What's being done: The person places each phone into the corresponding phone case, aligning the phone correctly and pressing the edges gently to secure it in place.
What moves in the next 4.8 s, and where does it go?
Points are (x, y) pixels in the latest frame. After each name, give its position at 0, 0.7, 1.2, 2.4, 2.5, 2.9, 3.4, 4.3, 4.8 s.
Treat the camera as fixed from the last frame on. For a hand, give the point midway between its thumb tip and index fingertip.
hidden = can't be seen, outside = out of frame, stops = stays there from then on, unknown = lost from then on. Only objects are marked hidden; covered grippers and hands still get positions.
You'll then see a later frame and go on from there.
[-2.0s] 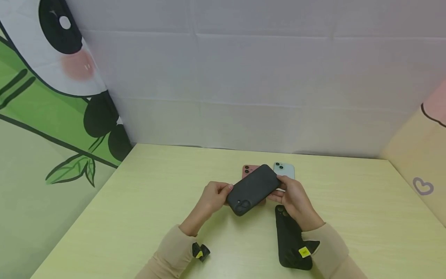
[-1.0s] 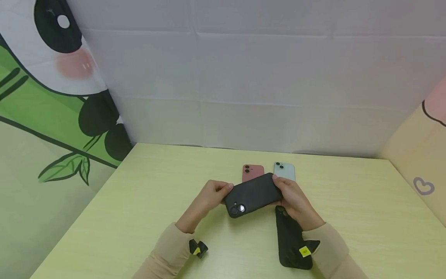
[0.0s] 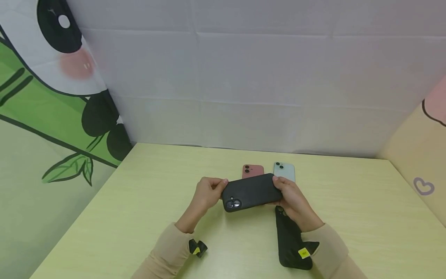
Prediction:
black phone: (252, 192) (251, 189) (249, 190) (250, 177) (248, 177) (247, 179) (246, 180) (243, 176) (245, 173)
black case with two-lens cutout: (252, 192) (251, 189) (249, 190) (250, 177) (248, 177) (247, 179) (246, 180) (243, 176) (245, 173)
left hand: (222, 182) (223, 181) (222, 177) (221, 169) (219, 168) (217, 167) (217, 167) (221, 167) (223, 166)

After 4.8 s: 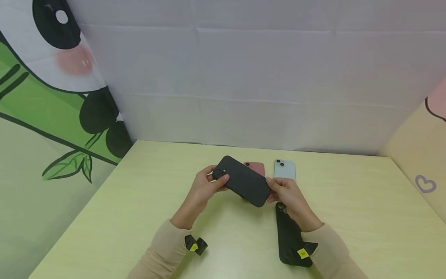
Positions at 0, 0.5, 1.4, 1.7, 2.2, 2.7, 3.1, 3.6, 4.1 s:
black phone: (242, 181) (244, 182) (244, 178) (241, 178) (243, 174) (243, 173) (245, 171) (254, 180) (260, 171)
black case with two-lens cutout: (242, 181) (244, 182) (244, 178) (241, 178) (243, 174) (243, 173) (245, 171) (254, 180) (260, 171)
left hand: (220, 172) (222, 173) (221, 167) (219, 164) (228, 168) (233, 179) (231, 174) (240, 177) (242, 175)
right hand: (258, 182) (260, 183) (257, 181) (253, 189) (256, 185) (253, 185) (251, 187) (260, 178) (266, 173)

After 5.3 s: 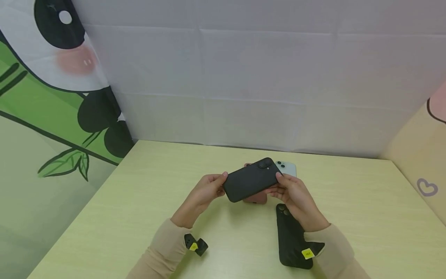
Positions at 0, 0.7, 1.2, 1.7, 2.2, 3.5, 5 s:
black phone: (252, 180) (247, 181) (241, 189) (242, 186) (241, 187) (241, 188) (250, 195)
black case with two-lens cutout: (252, 180) (247, 181) (241, 189) (242, 186) (241, 187) (241, 188) (250, 195)
left hand: (224, 178) (221, 193) (214, 196) (214, 194) (212, 191) (212, 188) (222, 188)
right hand: (265, 175) (261, 183) (255, 180) (254, 179) (253, 180) (254, 183) (261, 177)

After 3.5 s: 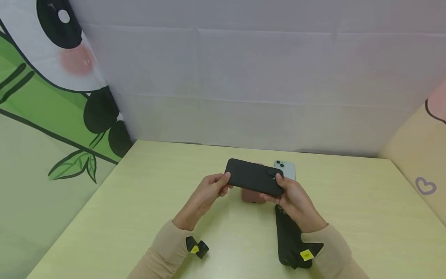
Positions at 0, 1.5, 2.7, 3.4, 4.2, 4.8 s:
black phone: (254, 177) (264, 183) (270, 179) (259, 167) (243, 168) (234, 175)
black case with two-lens cutout: (254, 177) (264, 183) (270, 179) (259, 167) (243, 168) (234, 175)
left hand: (225, 180) (235, 180) (251, 188) (244, 177) (229, 177) (223, 182)
right hand: (266, 173) (272, 166) (278, 159) (263, 170) (248, 181) (239, 187)

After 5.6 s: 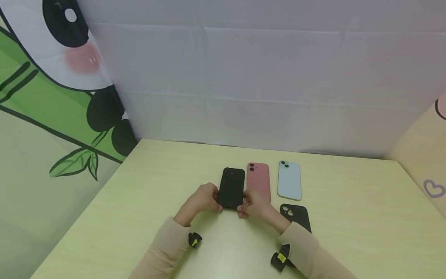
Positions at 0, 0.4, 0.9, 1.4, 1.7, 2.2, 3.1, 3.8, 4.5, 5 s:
black case with three-lens cutout: (297, 219) (297, 219) (297, 219) (297, 219) (297, 219) (297, 219) (297, 219) (300, 240) (303, 241) (304, 241)
left hand: (214, 203) (214, 207) (214, 206) (218, 193) (225, 182) (245, 171) (276, 178) (284, 181) (284, 181) (281, 185)
right hand: (232, 204) (232, 206) (233, 205) (243, 202) (260, 202) (284, 208) (285, 219) (284, 222) (285, 222) (288, 221)

